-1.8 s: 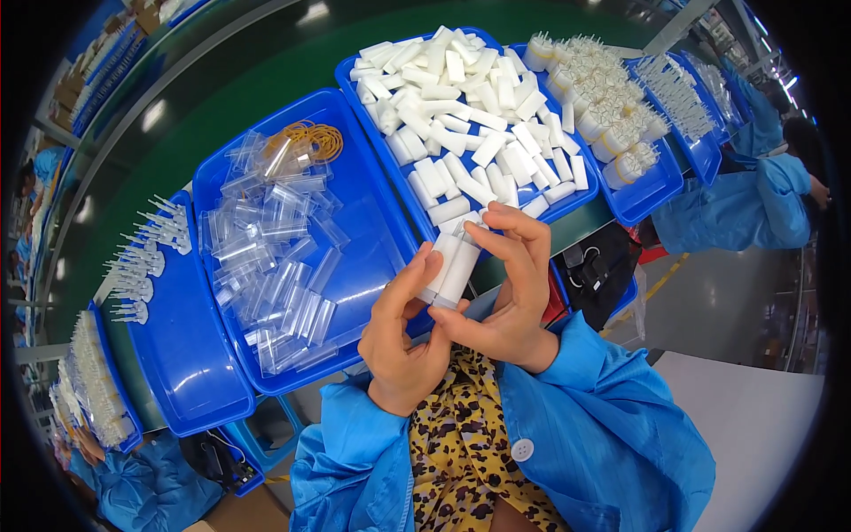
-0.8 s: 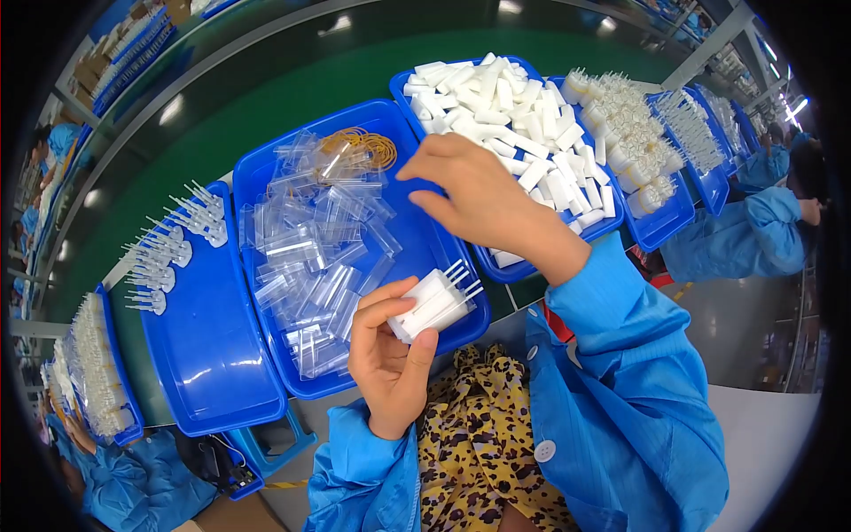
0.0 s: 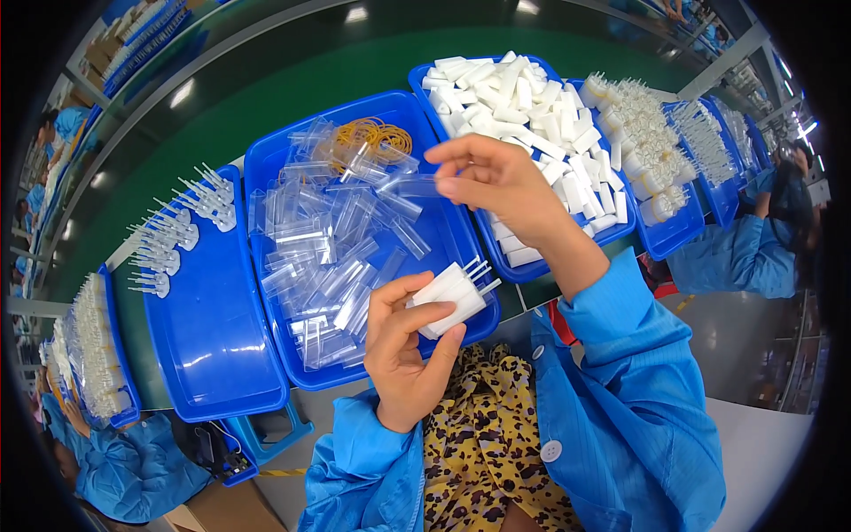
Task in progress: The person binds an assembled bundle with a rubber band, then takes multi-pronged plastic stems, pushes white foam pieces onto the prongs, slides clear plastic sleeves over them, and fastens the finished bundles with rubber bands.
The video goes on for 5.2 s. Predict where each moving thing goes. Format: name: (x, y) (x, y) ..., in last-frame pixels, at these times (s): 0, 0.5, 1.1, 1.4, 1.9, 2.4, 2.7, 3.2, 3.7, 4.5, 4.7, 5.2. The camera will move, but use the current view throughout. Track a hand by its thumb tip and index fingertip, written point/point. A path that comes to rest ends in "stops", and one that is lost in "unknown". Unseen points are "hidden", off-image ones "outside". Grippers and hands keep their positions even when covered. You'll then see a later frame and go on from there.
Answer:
white foam bundle on pronged stem: (448, 299) (472, 289) (488, 290) (489, 291) (487, 290) (494, 292) (493, 294) (478, 296) (476, 296) (471, 297) (471, 299) (487, 284)
clear plastic sleeve: (416, 186) (543, 227) (547, 302) (546, 283) (545, 270) (547, 286) (544, 268) (556, 266) (535, 289) (524, 290) (516, 288) (519, 243)
left hand: (461, 326)/(451, 305) (485, 319)/(466, 284) (497, 314)/(482, 273) (500, 314)/(491, 279) (500, 317)/(504, 291) (497, 315)/(497, 295) (506, 318)/(502, 294) (494, 316)/(488, 288) (495, 313)/(488, 287) (492, 313)/(490, 286) (489, 313)/(487, 285) (492, 314)/(454, 253)
right hand: (441, 188)/(431, 162) (568, 224)/(542, 209) (567, 279)/(532, 267) (573, 259)/(544, 255) (572, 246)/(545, 251) (574, 261)/(546, 264) (572, 250)/(552, 245) (585, 252)/(566, 243) (551, 280)/(545, 267) (538, 286)/(537, 267) (530, 280)/(524, 263) (501, 291)/(538, 210)

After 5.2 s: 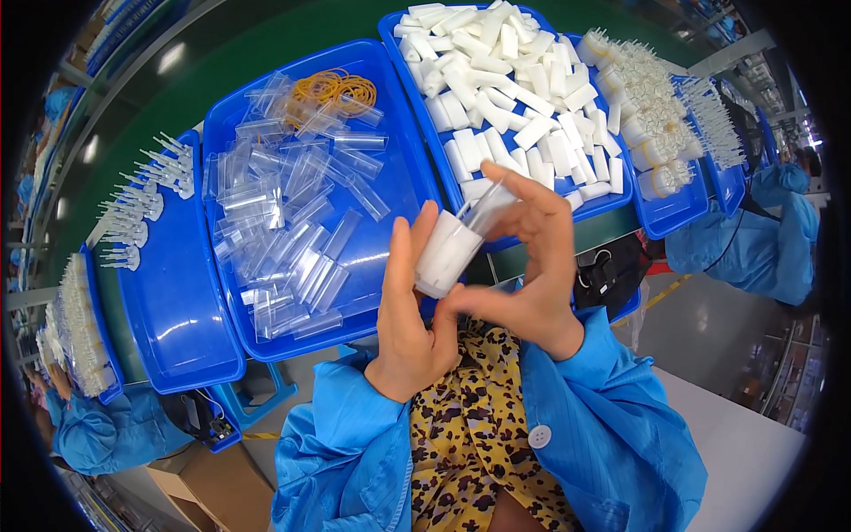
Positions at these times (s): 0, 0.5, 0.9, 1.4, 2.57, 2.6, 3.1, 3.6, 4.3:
white foam bundle on pronged stem: (447, 254) (456, 263) (460, 262) (459, 263) (369, 287) (373, 287) (392, 266) (394, 273) (398, 271)
clear plastic sleeve: (487, 209) (481, 217) (466, 258) (464, 266) hidden hidden hidden hidden hidden
clear plastic sleeve: (360, 141) (360, 141) (360, 141) (360, 141) (408, 178) (415, 181) (467, 269) (453, 296) (493, 249)
left hand: (455, 287)/(405, 218) (451, 297)/(391, 222) (456, 297)/(401, 219) (461, 302)/(397, 216) (387, 313)/(354, 271) (388, 313)/(355, 271) (412, 291)/(391, 260) (417, 299)/(399, 274) (427, 297)/(406, 265)
right hand: (462, 264)/(511, 170) (439, 304)/(494, 175) (439, 301)/(488, 216) (462, 283)/(489, 230) (408, 194)/(401, 159) (414, 199)/(408, 164) (479, 267)/(444, 222) (465, 297)/(431, 262) (503, 251)/(495, 233)

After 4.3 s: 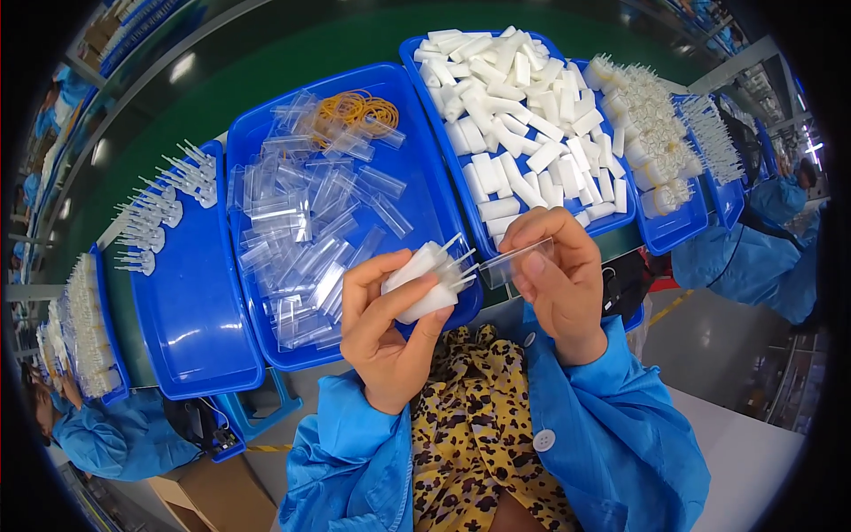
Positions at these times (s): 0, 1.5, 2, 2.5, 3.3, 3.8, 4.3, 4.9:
white foam bundle on pronged stem: (424, 282) (422, 282) (446, 272) (450, 281) (401, 286) (350, 295) (398, 289) (418, 284)
clear plastic sleeve: (513, 262) (468, 268) (464, 235) (454, 282) (399, 291) hidden hidden hidden
clear plastic sleeve: (382, 182) (382, 182) (382, 182) (382, 182) (382, 182) (393, 172) (475, 208) (476, 302)
left hand: (450, 307)/(432, 277) (445, 301)/(436, 272) (455, 302)/(426, 256) (463, 310)/(414, 263) (427, 316)/(365, 279) (368, 329)/(330, 292) (406, 319)/(371, 282) (431, 310)/(394, 272)
right hand: (522, 264)/(515, 248) (471, 270)/(466, 221) (433, 313)/(485, 196) (440, 309)/(475, 247) (415, 309)/(433, 241) (414, 189)/(403, 161) (511, 208)/(486, 190) (511, 275)/(484, 281)

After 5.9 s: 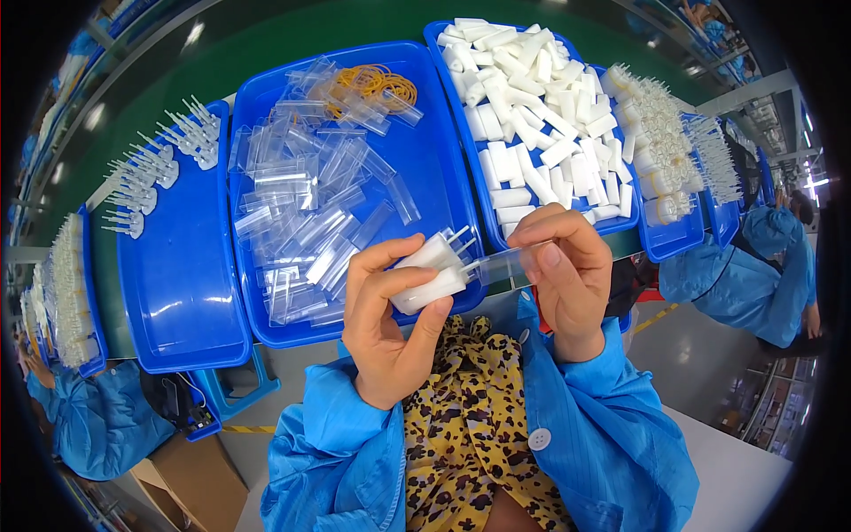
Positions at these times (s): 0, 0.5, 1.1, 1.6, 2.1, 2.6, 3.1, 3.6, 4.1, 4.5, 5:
white foam bundle on pronged stem: (429, 274) (427, 278) (427, 273) (431, 274) (431, 273) (449, 261) (456, 263) (426, 268) (398, 275) (373, 265) (375, 241)
clear plastic sleeve: (504, 266) (491, 276) (479, 265) (484, 262) (472, 266) (480, 226) (463, 264) hidden hidden hidden hidden
clear plastic sleeve: (403, 109) (403, 109) (403, 109) (403, 109) (403, 109) (403, 109) (403, 109) (403, 109) (399, 113) (424, 104) (485, 164)
left hand: (449, 298)/(432, 272) (448, 300)/(436, 272) (448, 295)/(449, 270) (450, 292)/(445, 264) (450, 292)/(440, 272) (462, 295)/(405, 240) (470, 295)/(392, 239) (431, 310)/(415, 240) (388, 304)/(382, 250) (387, 296)/(366, 256) (396, 268)/(367, 233)
right hand: (546, 248)/(525, 237) (526, 265)/(509, 253) (514, 246)/(500, 231) (527, 246)/(506, 233) (506, 252)/(488, 240) (446, 296)/(499, 197) (445, 292)/(486, 219) (458, 271)/(457, 207) (408, 125)/(414, 99) (427, 127)/(431, 104) (501, 193)/(488, 154)

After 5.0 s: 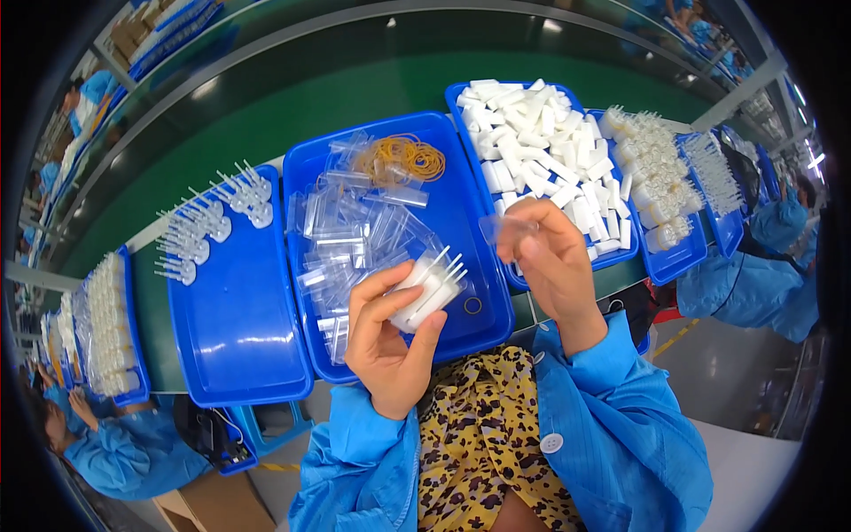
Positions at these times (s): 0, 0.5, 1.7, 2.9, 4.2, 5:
white foam bundle on pronged stem: (425, 293) (478, 269) (498, 276) (523, 265) (536, 271) (541, 273)
clear plastic sleeve: (505, 229) (552, 285) (557, 268) (544, 233) hidden hidden
left hand: (442, 313)/(420, 287) (492, 290)/(479, 259) (518, 293)/(514, 264) (521, 297)/(520, 253) (536, 302)/(522, 253) (533, 308)/(513, 256)
right hand: (519, 249)/(507, 219) (564, 287)/(543, 263) (578, 261)/(560, 233) (520, 289)/(549, 197) (557, 254)/(537, 226) (551, 284)/(549, 244)

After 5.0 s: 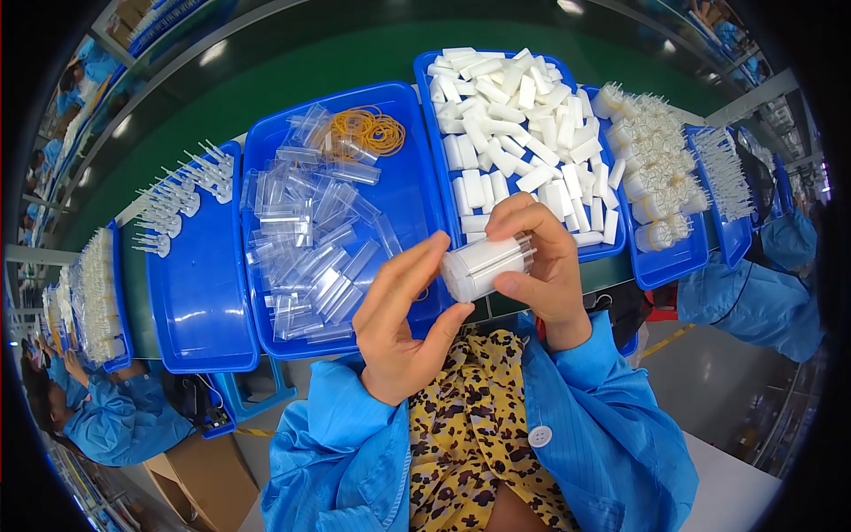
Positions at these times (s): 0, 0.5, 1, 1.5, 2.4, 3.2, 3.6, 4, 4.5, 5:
white foam bundle on pronged stem: (484, 266) (473, 263) (474, 284) (432, 277) (356, 280) (445, 312) (422, 305) (411, 295) (365, 294) (355, 308)
small rubber band: hidden (422, 292) hidden hidden (438, 252) (456, 273) (445, 261) (430, 276) hidden hidden
left hand: (473, 305)/(446, 244) (481, 315)/(428, 222) (485, 341)/(447, 234) (420, 306)/(409, 219) (313, 266)/(367, 221) (424, 315)/(453, 272) (382, 306)/(441, 271) (398, 313)/(415, 266) (365, 308)/(367, 259) (356, 325)/(359, 275)
right hand: (494, 281)/(498, 233) (484, 312)/(487, 204) (481, 336)/(476, 237) (439, 323)/(455, 227) (442, 259)/(449, 240) (462, 258)/(464, 253) (513, 233)/(500, 225) (460, 256)/(441, 256) (420, 188)/(403, 187) (408, 103)/(410, 102)

